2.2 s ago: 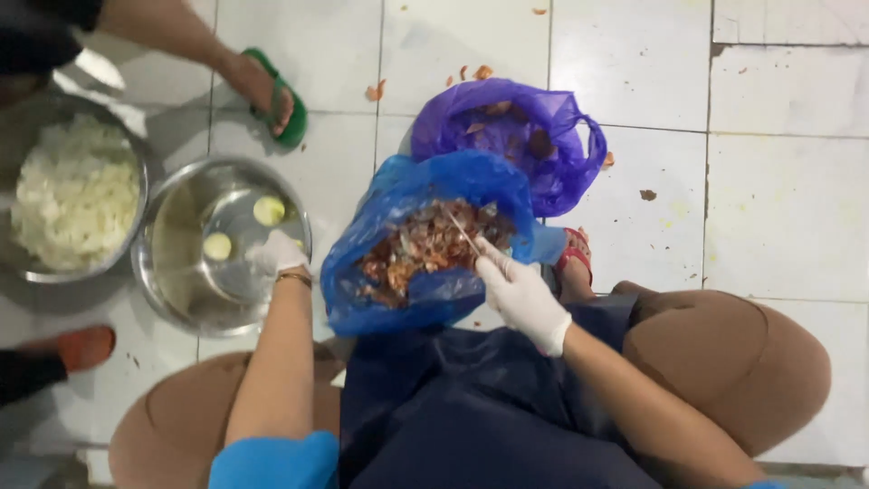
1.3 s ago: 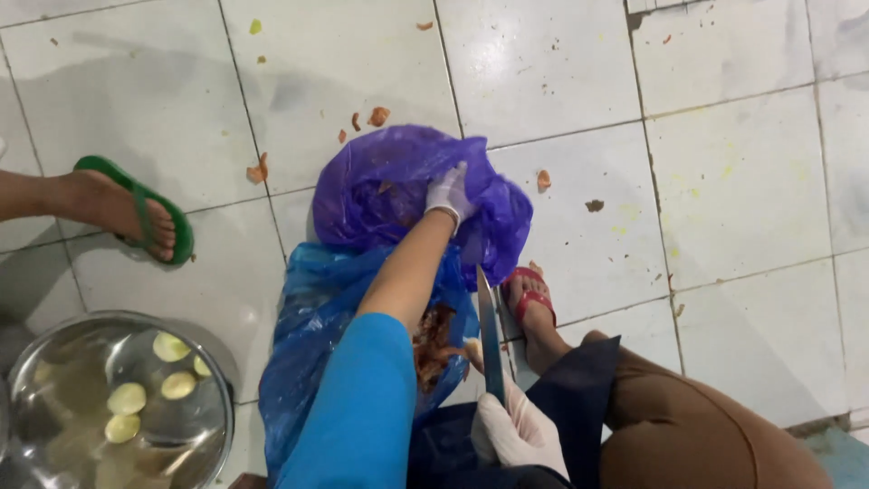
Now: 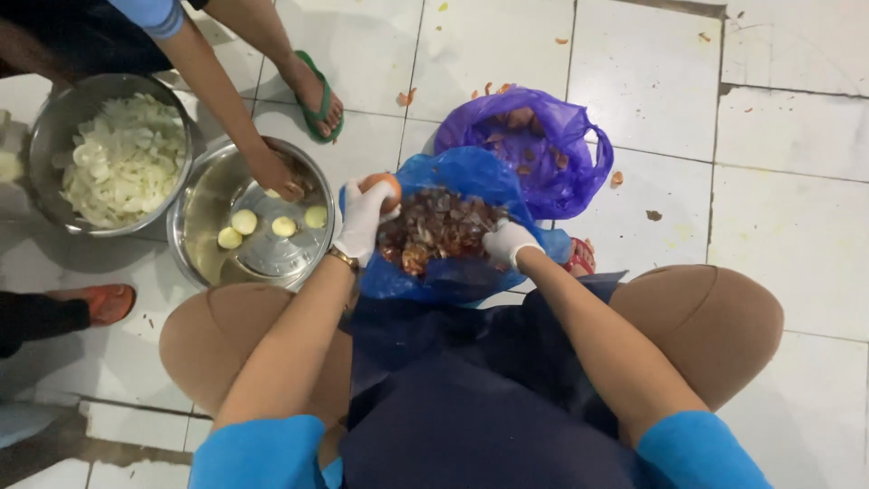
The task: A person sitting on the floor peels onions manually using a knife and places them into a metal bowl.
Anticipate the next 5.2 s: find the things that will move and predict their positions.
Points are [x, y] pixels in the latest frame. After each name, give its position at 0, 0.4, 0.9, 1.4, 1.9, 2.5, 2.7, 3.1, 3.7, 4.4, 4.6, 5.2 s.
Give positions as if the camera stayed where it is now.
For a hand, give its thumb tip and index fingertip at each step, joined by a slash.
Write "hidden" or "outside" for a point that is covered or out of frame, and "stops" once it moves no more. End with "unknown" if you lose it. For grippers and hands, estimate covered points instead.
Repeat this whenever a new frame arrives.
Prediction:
kitchen knife with pink handle: hidden [467, 197] [451, 191] [432, 209] [414, 224] [424, 203] [426, 199] [441, 178] [449, 197] [447, 196] [426, 217] [411, 235]
onion: [382, 190] [413, 238] [423, 221] [409, 211] [415, 223] [417, 226] [421, 230] [425, 214] [425, 228] [421, 226] [419, 225] [410, 232]
left hand: [393, 190]/[377, 179] [421, 238]/[410, 215] [412, 201]/[419, 200] [394, 186]/[407, 176] [393, 185]/[402, 197] [404, 205]/[410, 204] [412, 205]/[416, 209] [405, 181]/[424, 194] [419, 198]/[433, 203] [399, 199]/[423, 199] [400, 199]/[415, 192] [387, 201]/[406, 213]
right hand: [486, 236]/[490, 234] [470, 227]/[471, 226] [451, 204]/[453, 209] [445, 225]/[448, 184] [426, 239]/[422, 181] [431, 230]/[440, 195] [437, 230]/[451, 201] [444, 210]/[458, 190] [473, 185]/[465, 184] [468, 213]/[458, 202] [448, 236]/[441, 203] [422, 253]/[430, 198]

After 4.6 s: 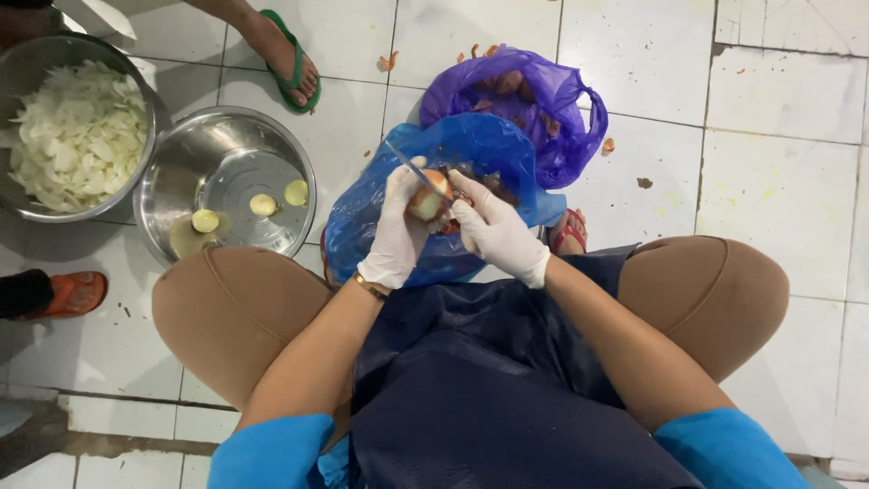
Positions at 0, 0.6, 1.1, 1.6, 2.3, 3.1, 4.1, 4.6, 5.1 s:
kitchen knife with pink handle: [434, 186] [421, 206] [422, 188] [426, 179] [458, 162] [467, 175] [433, 173] [425, 188] [434, 186]
onion: [428, 196] [417, 203] [421, 207] [424, 211] [435, 196] [407, 188] [422, 197] [419, 197] [426, 194]
left hand: [409, 167]/[422, 160] [392, 171]/[411, 184] [401, 177]/[418, 178] [417, 184]/[412, 190] [435, 182]/[431, 172] [394, 174]/[396, 168] [406, 177]/[428, 176] [405, 174]/[430, 174] [424, 177]/[417, 178]
right hand: [459, 206]/[450, 172] [433, 225]/[440, 165] [439, 214]/[442, 174] [444, 206]/[445, 187] [476, 166]/[470, 179] [477, 182]/[481, 183] [458, 197]/[443, 179] [447, 211]/[436, 172] [452, 206]/[440, 163]

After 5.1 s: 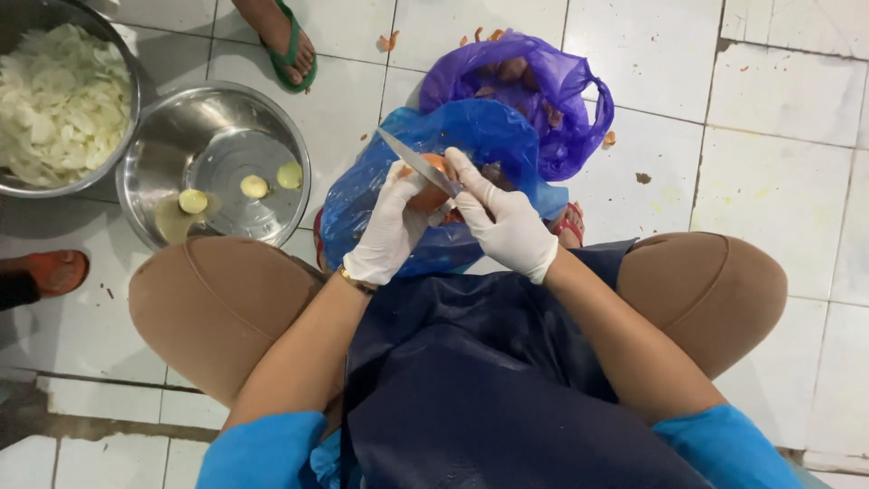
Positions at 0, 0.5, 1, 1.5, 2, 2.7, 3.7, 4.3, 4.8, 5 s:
kitchen knife with pink handle: [434, 175] [433, 171] [453, 144] [431, 177] [434, 169] [438, 165] [428, 186] [434, 178] [454, 162] [426, 185]
left hand: [425, 166]/[417, 167] [421, 162]/[412, 171] [445, 196]/[435, 164] [448, 202]/[420, 156] [428, 202]/[424, 167] [435, 188]/[431, 154] [450, 205]/[415, 151] [459, 215]/[428, 160] [457, 206]/[421, 156] [456, 215]/[415, 152]
right hand: [452, 197]/[441, 151] [453, 196]/[446, 162] [472, 169]/[464, 138] [463, 196]/[444, 163] [451, 192]/[443, 159] [464, 180]/[460, 148] [447, 213]/[440, 163] [448, 205]/[439, 169] [479, 199]/[486, 129] [456, 210]/[453, 148]

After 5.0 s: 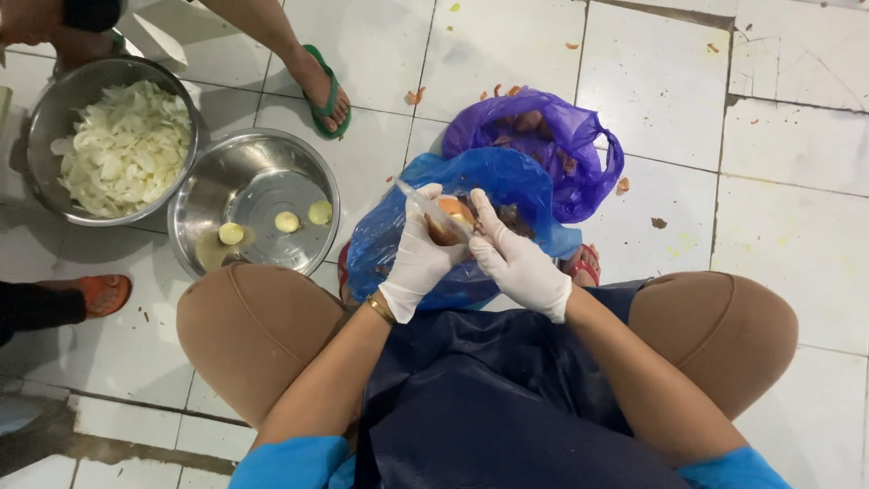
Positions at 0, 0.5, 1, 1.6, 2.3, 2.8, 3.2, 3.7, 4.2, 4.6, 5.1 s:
kitchen knife with pink handle: [445, 220] [460, 198] [446, 213] [446, 206] [451, 207] [461, 199] [463, 189] [465, 217] [448, 203] [472, 201] [479, 197]
left hand: [472, 249]/[436, 190] [475, 246]/[446, 194] [466, 242]/[435, 189] [473, 238]/[441, 188] [476, 239]/[445, 190] [477, 239]/[441, 190] [466, 245]/[435, 195] [472, 239]/[435, 187] [474, 247]/[439, 197] [457, 229]/[433, 192] [439, 208]/[420, 186]
right hand: [472, 243]/[471, 188] [483, 229]/[472, 194] [466, 241]/[460, 209] [467, 235]/[461, 204] [473, 237]/[466, 201] [484, 227]/[474, 187] [477, 219]/[474, 186] [480, 232]/[468, 198] [471, 225]/[463, 193] [493, 215]/[483, 182] [498, 213]/[489, 182]

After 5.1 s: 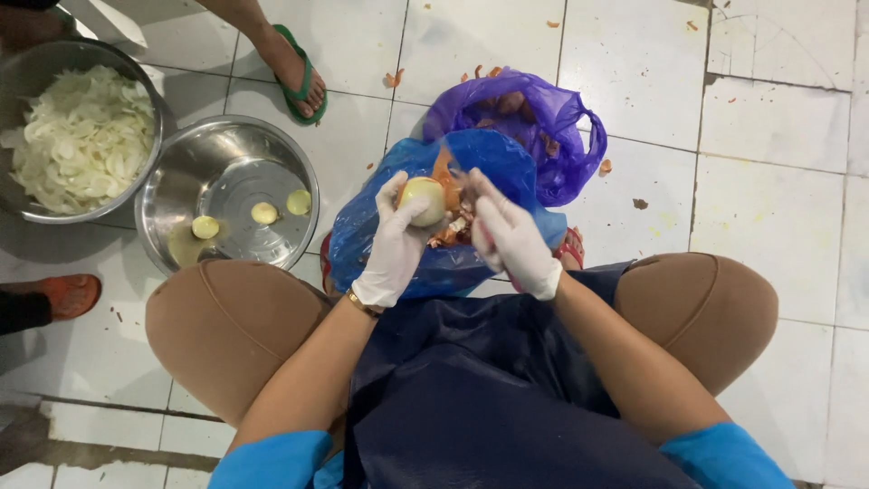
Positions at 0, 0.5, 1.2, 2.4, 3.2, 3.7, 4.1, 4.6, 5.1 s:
kitchen knife with pink handle: [464, 186] [469, 168] [429, 211] [455, 183] [427, 222] [429, 207] [428, 212] [459, 172] [432, 201]
left hand: [424, 198]/[403, 175] [403, 195]/[401, 178] [409, 182]/[423, 179] [409, 206]/[424, 179] [439, 240]/[425, 185] [442, 237]/[419, 185] [449, 229]/[413, 185] [451, 233]/[420, 182] [415, 240]/[422, 178]
right hand: [484, 202]/[475, 170] [483, 196]/[472, 173] [448, 235]/[439, 189] [480, 207]/[462, 182] [449, 242]/[438, 192] [452, 234]/[438, 189] [448, 235]/[435, 191] [479, 200]/[466, 167] [463, 221]/[449, 184]

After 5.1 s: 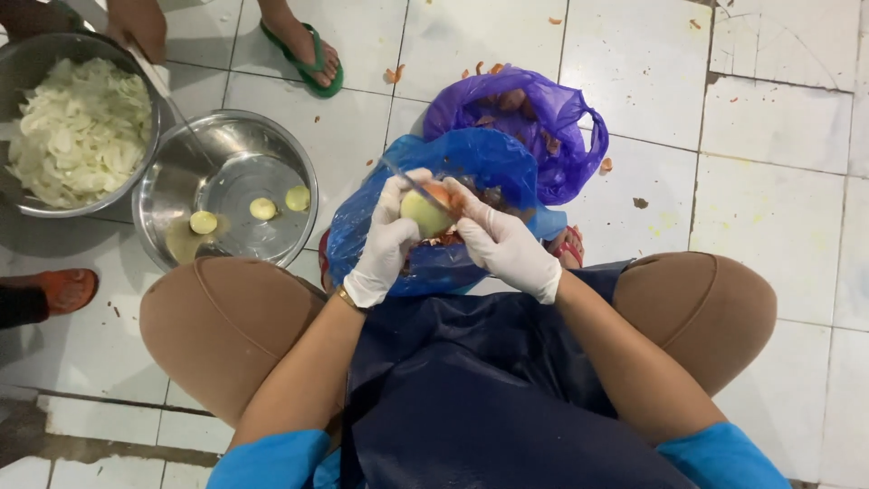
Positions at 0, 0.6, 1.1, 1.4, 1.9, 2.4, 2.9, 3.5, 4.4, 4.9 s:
kitchen knife with pink handle: [434, 200] [443, 180] [430, 201] [432, 203] [452, 182] [451, 183] [455, 193] [465, 186] [439, 199] [457, 170]
onion: [426, 211] [435, 210] [423, 216] [426, 214] [433, 214] [432, 217] [445, 225] [440, 213] stops
left hand: [417, 239]/[424, 177] [444, 224]/[434, 181] [445, 234]/[424, 190] [445, 236]/[430, 189] [452, 240]/[431, 185] [436, 218]/[426, 194] [442, 220]/[437, 196] [443, 226]/[436, 192] [432, 207]/[417, 195] [430, 213]/[424, 189]
right hand: [465, 221]/[451, 183] [471, 210]/[456, 186] [453, 222]/[441, 195] [458, 223]/[443, 191] [465, 204]/[456, 178] [470, 212]/[466, 181] [488, 222]/[470, 200] [479, 208]/[472, 182] [458, 228]/[448, 191] [476, 203]/[471, 170]

